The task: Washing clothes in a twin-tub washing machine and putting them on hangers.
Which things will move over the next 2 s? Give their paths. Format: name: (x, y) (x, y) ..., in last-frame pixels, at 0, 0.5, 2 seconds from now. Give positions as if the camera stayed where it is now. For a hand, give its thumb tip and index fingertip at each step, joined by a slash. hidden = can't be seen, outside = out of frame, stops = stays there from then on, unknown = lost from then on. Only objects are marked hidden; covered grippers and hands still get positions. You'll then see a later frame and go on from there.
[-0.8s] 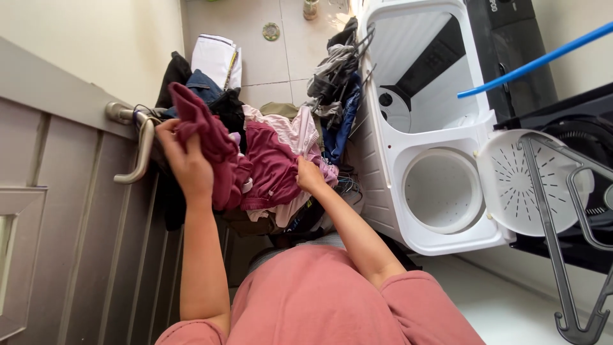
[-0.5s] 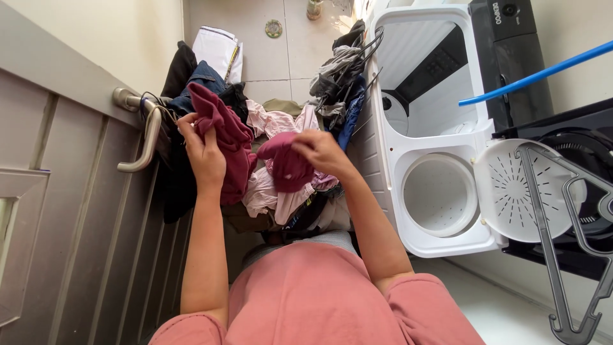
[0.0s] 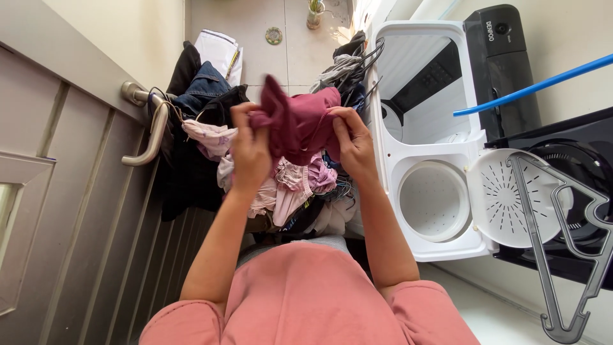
maroon garment: (298, 123) (314, 163) (364, 152)
small pale lilac garment: (226, 172) (226, 172) (258, 165)
left hand: (265, 118)/(263, 111) (325, 149)/(332, 137) (277, 166)/(274, 149)
right hand: (335, 119)/(330, 115) (327, 157)/(331, 126) (375, 147)/(388, 129)

